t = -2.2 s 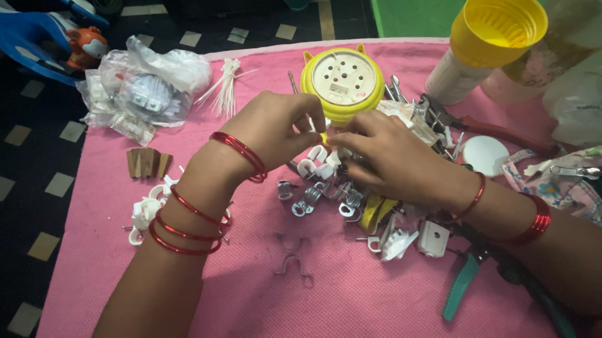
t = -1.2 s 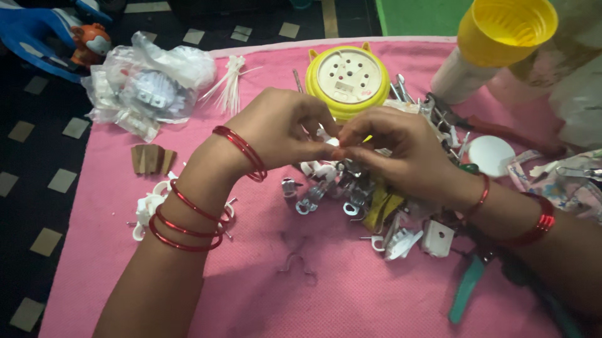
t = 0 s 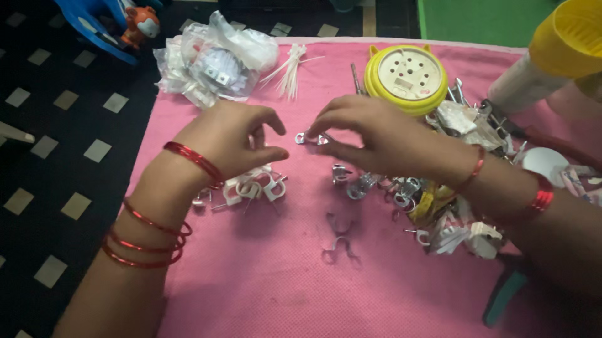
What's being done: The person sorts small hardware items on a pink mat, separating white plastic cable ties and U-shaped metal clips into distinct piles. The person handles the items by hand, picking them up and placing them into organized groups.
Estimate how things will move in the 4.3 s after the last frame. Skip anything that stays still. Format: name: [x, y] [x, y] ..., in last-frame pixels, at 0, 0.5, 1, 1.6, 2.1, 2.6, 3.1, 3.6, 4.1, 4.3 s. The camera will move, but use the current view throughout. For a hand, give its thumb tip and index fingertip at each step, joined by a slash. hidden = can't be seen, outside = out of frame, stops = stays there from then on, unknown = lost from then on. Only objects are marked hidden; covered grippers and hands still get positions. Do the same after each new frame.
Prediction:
white plastic cable clip: hidden [384, 114] [385, 117] [326, 117] [263, 149] hidden hidden hidden hidden hidden
white plastic cable clip: hidden [374, 131] [374, 131] [372, 134] [370, 136] [369, 132] [362, 122] [333, 136] [208, 139] [196, 138]
white plastic cable clip: hidden hidden hidden hidden [363, 154] [363, 154] [363, 154] [354, 148] [344, 140] [288, 148]
left hand: [284, 157]/[279, 131] [364, 145]/[363, 129] [377, 127]/[378, 104] [328, 108]/[338, 101] [244, 141]/[256, 140] [345, 132]/[342, 120] [367, 139]/[359, 115] [331, 137]/[340, 127] [225, 153]/[237, 134] [215, 157]/[222, 138]
right hand: [320, 156]/[311, 138] [403, 127]/[396, 115] [394, 128]/[391, 109] [373, 158]/[367, 133] [376, 147]/[370, 129] [379, 147]/[367, 122] [383, 148]/[366, 114] [372, 174]/[350, 149] [349, 145]/[336, 135] [293, 149]/[280, 139]

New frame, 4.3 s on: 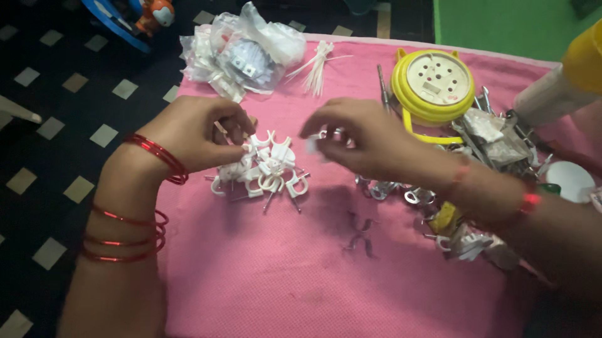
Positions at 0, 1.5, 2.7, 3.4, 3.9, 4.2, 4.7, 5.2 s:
white plastic cable clip: hidden hidden [413, 169] [432, 160] [396, 132] hidden hidden hidden
left hand: [241, 150]/[248, 131] [227, 145]/[230, 99] [364, 146]/[365, 129] [421, 171]/[411, 153] [394, 112]/[391, 120] [406, 156]/[393, 150] [413, 154]/[397, 148] [416, 143]/[397, 137]
right hand: [320, 147]/[307, 136] [262, 123]/[258, 108] [420, 155]/[410, 135] [455, 180]/[456, 168] [437, 168]/[423, 148] [436, 162]/[440, 150] [462, 176]/[454, 177] [438, 163]/[435, 151]

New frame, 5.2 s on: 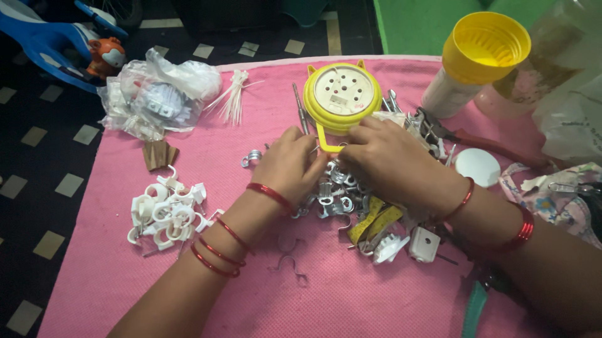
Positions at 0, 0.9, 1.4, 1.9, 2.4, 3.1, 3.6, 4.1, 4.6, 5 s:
round yellow plastic device with handle: [342, 95] [342, 95] [342, 95] [342, 95] [342, 95] [342, 95] [342, 95] [342, 95] [315, 76] [289, 89]
white plastic cable clip: hidden hidden [319, 163] [217, 167] hidden hidden hidden hidden hidden hidden
small white plastic clip: hidden [346, 132] [334, 142] hidden hidden hidden hidden hidden hidden hidden
left hand: [327, 156]/[312, 152] [308, 135]/[309, 138] [333, 134]/[339, 155] [234, 174]/[237, 167] [159, 203]/[162, 187] [286, 150]/[280, 129] [338, 138]/[313, 74] [306, 102]/[296, 57] [273, 75]/[277, 49] [236, 63]/[259, 39]
right hand: [350, 172]/[345, 161] [351, 138]/[353, 136] [348, 150]/[343, 141] [323, 185]/[319, 171] [186, 217]/[173, 205] [380, 142]/[379, 126] [401, 103]/[402, 88] [379, 116]/[382, 103] [379, 111]/[381, 94] [364, 106]/[372, 60]

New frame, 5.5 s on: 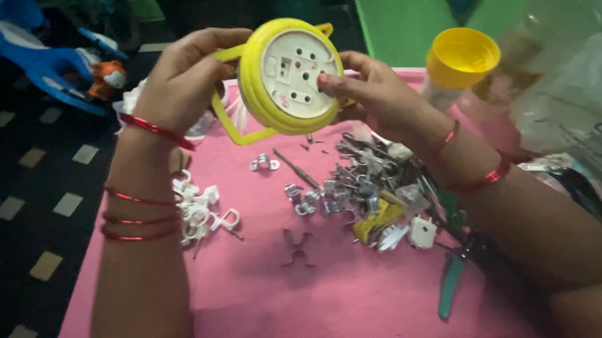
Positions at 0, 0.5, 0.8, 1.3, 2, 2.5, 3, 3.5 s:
round yellow plastic device with handle: [291, 76] [111, 99] [103, 145] [114, 166] [129, 161] stops
left hand: [224, 68]/[250, 37] [77, 90]/[56, 73] [71, 147]/[59, 132] [93, 163]/[75, 164] [186, 138]/[171, 102] [331, 142]/[329, 127] [334, 140]/[331, 121] [372, 162]/[368, 153]
right hand: [324, 79]/[317, 68] [147, 96]/[160, 72] [131, 133]/[131, 108] [141, 167]/[155, 154] [268, 154]/[265, 134] [417, 139]/[414, 126] [411, 132]/[406, 117] [406, 135]/[396, 119]

